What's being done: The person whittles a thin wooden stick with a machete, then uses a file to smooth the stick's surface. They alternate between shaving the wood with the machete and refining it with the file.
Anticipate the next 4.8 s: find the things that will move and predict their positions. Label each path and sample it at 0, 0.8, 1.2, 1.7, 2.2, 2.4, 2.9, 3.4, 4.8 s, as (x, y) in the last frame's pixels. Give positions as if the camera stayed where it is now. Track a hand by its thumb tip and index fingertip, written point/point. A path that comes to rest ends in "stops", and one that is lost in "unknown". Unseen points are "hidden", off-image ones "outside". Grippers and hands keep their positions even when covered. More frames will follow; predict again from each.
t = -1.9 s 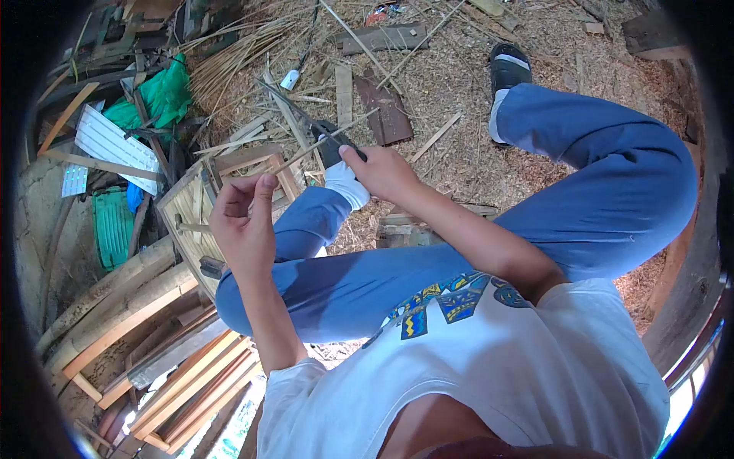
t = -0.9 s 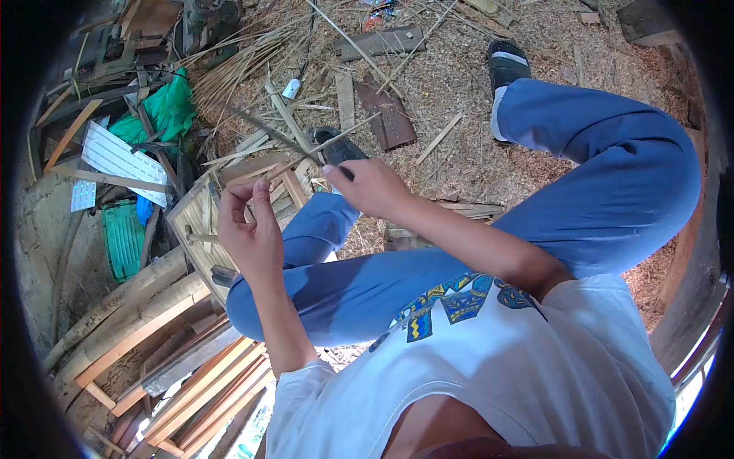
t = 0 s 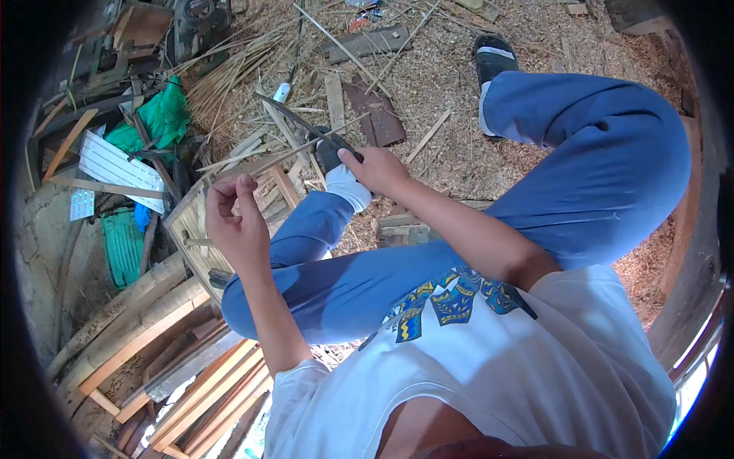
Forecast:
machete with black handle: (310, 129) (276, 153) (344, 133) (378, 133) (377, 127) (330, 129) (358, 134) (379, 129) (254, 139)
thin wooden stick: (296, 150) (291, 147) (288, 137) (288, 131) (276, 132) (274, 133) (275, 129) (278, 126) (286, 136)
left hand: (242, 177)/(245, 186) (234, 171)/(238, 180) (225, 154)/(229, 165) (217, 144)/(221, 156) (203, 146)/(208, 159) (202, 146)/(206, 156) (199, 140)/(202, 151) (201, 133)/(205, 145) (223, 148)/(226, 147)
right hand: (340, 153)/(356, 168) (318, 174)/(330, 178) (355, 143)/(366, 160) (375, 145)/(387, 165) (386, 146)/(401, 169) (353, 151)/(370, 169) (367, 151)/(383, 167) (386, 148)/(399, 170) (286, 164)/(318, 194)

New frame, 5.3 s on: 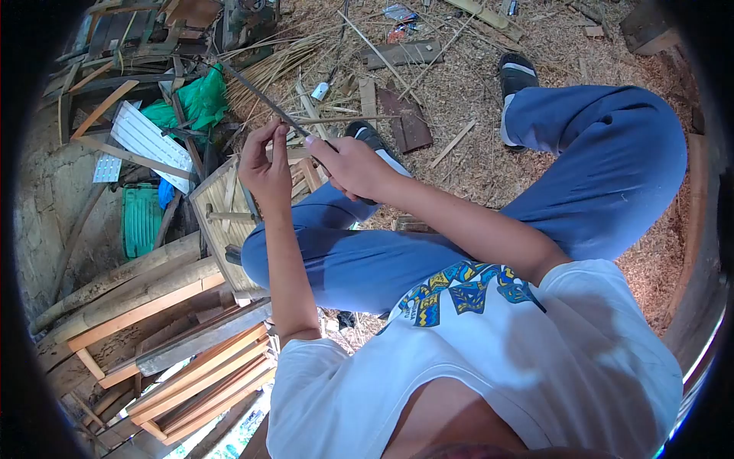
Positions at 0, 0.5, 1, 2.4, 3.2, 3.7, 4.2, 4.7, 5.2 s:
machete with black handle: (287, 118) (284, 117) (341, 110) (324, 78) (322, 72) (313, 96) (300, 95) (317, 20) (620, 8)
thin wooden stick: (327, 119) (327, 120) (319, 116) (328, 113) (303, 132) (293, 143) (300, 151) (136, 176) (237, 273)
left hand: (282, 131)/(277, 125) (285, 131)/(279, 130) (281, 122)/(277, 121) (283, 115)/(281, 107) (233, 142)/(230, 135) (259, 148)/(258, 131) (271, 145)/(284, 138) (140, 192)/(150, 164) (182, 234)/(210, 234)
right hand: (310, 144)/(334, 176) (309, 141)/(338, 169) (354, 131)/(367, 159) (338, 119)/(356, 132) (340, 131)/(344, 122) (321, 155)/(330, 152) (319, 154)/(328, 150) (365, 138)/(398, 144) (554, 256)/(540, 217)

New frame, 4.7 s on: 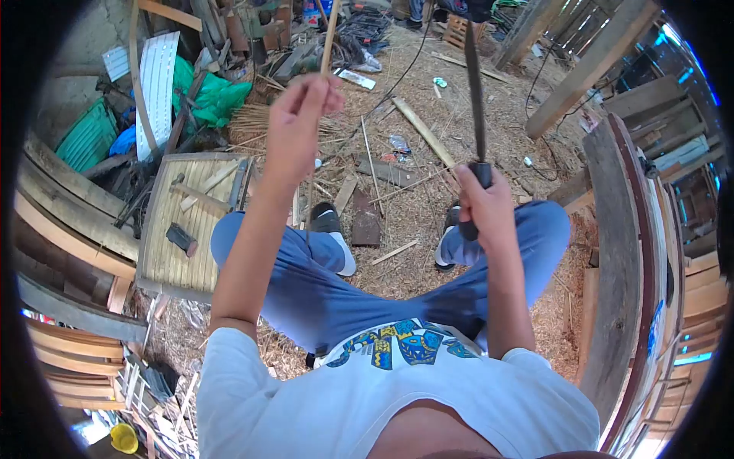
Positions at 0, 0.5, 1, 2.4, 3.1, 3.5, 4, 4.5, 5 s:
machete with black handle: (478, 120) (551, 145) (461, 157) (454, 222) (460, 216) (456, 214) (457, 223) (476, 204) (459, 217)
thin wooden stick: (325, 71) (372, 178) (426, 194) (465, 218) (441, 247) (443, 245) (473, 223) (430, 265) (480, 221)
left hand: (318, 79)/(333, 79) (391, 124)/(409, 140) (433, 190)/(438, 200) (457, 231)/(456, 239) (439, 252)/(437, 265) (439, 253)/(439, 265) (464, 235)/(464, 247) (428, 268)/(423, 285) (472, 231)/(472, 242)
right hand: (459, 168)/(463, 180) (535, 198)/(521, 207) (482, 220)/(489, 220) (481, 252)/(501, 247) (481, 252)/(502, 249) (486, 254)/(502, 251) (480, 255)/(502, 251) (495, 247)/(508, 250) (484, 252)/(501, 251)

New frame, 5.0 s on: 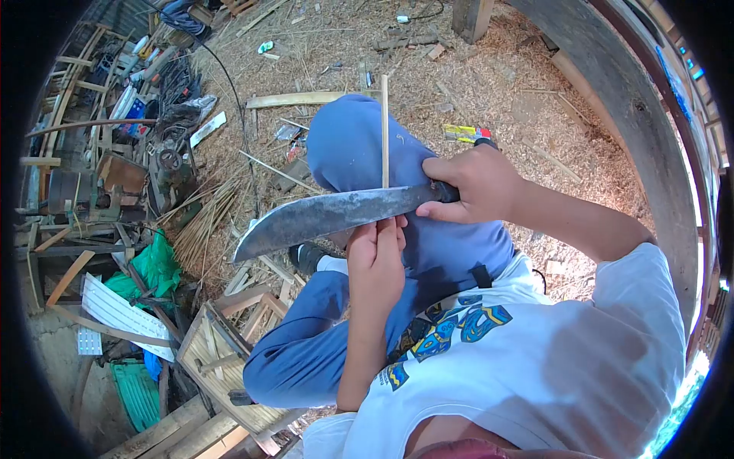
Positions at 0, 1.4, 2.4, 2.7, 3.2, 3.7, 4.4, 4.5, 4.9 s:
machete with black handle: (361, 207) (369, 183) (371, 152) (365, 199) (373, 202) (372, 149) (367, 197) (367, 193) (375, 152)
thin wooden stick: (385, 186) (398, 169) (377, 269) (396, 182) (398, 189) (380, 295) (401, 207) (401, 211) (387, 269)
left hand: (387, 210)/(401, 218) (400, 201)/(413, 213) (382, 285)/(390, 294) (400, 211)/(409, 215) (400, 222)/(405, 226) (385, 307)/(391, 316) (405, 214)/(412, 218) (405, 220)/(410, 226) (387, 285)/(392, 296)
right hand: (423, 215)/(445, 182) (438, 199)/(461, 171) (441, 186)/(459, 164) (432, 212)/(453, 180) (431, 213)/(460, 180) (440, 183)/(459, 162) (430, 212)/(458, 180) (434, 208)/(461, 179) (438, 185)/(464, 165)

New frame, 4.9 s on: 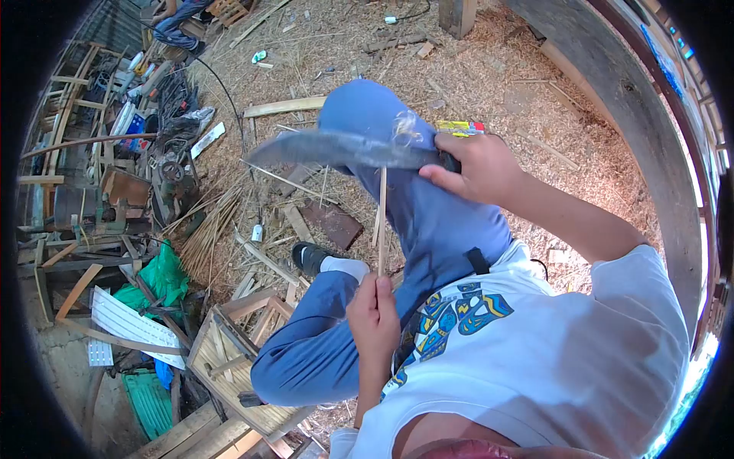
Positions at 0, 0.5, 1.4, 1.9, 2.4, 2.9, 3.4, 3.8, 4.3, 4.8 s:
machete with black handle: (361, 150) (356, 190) (357, 144) (358, 194) (361, 152) (359, 197) (361, 188) (350, 186) (364, 193) (361, 152)
thin wooden stick: (381, 262) (387, 199) (367, 272) (382, 200) (374, 282) (386, 205) (380, 260) (372, 229) (389, 219) (374, 253)
left hand: (382, 277)/(388, 288) (387, 207)/(404, 217) (370, 289)/(381, 299) (385, 209)/(397, 218) (376, 292)/(383, 304) (389, 209)/(399, 218) (382, 276)/(390, 287) (378, 244)/(389, 251) (391, 230)/(400, 241) (374, 262)/(384, 277)
right hand: (424, 177)/(449, 157) (420, 200)/(446, 172) (426, 177)/(449, 159) (419, 204)/(447, 175) (422, 181)/(447, 161) (417, 208)/(444, 177) (420, 199)/(447, 172) (425, 203)/(448, 177) (426, 202)/(455, 174) (434, 185)/(451, 162)

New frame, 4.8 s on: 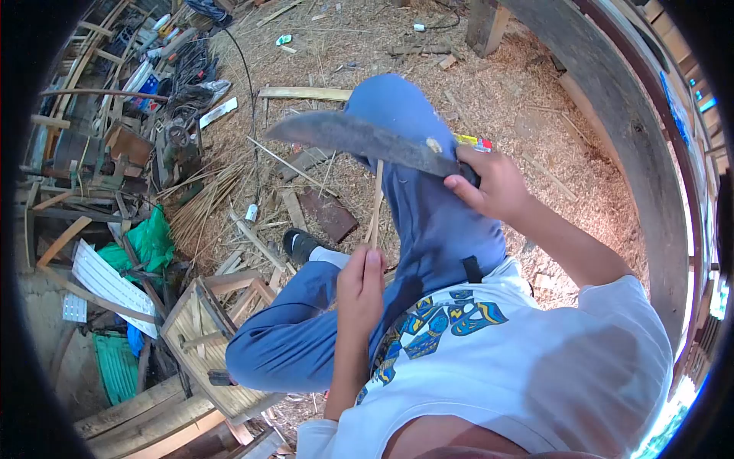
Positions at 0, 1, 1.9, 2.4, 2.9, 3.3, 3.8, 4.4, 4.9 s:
machete with black handle: (378, 143) (385, 131) (373, 175) (380, 177) (383, 132) (374, 179) (378, 137) (375, 172) (380, 136)
thin wooden stick: (374, 243) (320, 259) (396, 208) (395, 209) (355, 264) (393, 208) (367, 272) (389, 201) (364, 257)
left hand: (373, 252)/(380, 268) (320, 264)/(335, 274) (394, 215)/(403, 231) (393, 213)/(399, 235) (353, 273)/(361, 289) (391, 213)/(404, 233) (364, 279)/(370, 296) (390, 208)/(399, 226) (365, 271)/(372, 280)
right hand: (443, 186)/(462, 168) (445, 172)/(458, 160) (430, 197)/(460, 177) (430, 198)/(460, 177) (440, 176)/(458, 162) (428, 200)/(458, 181) (440, 178)/(459, 163) (432, 194)/(462, 176) (445, 177)/(465, 165)

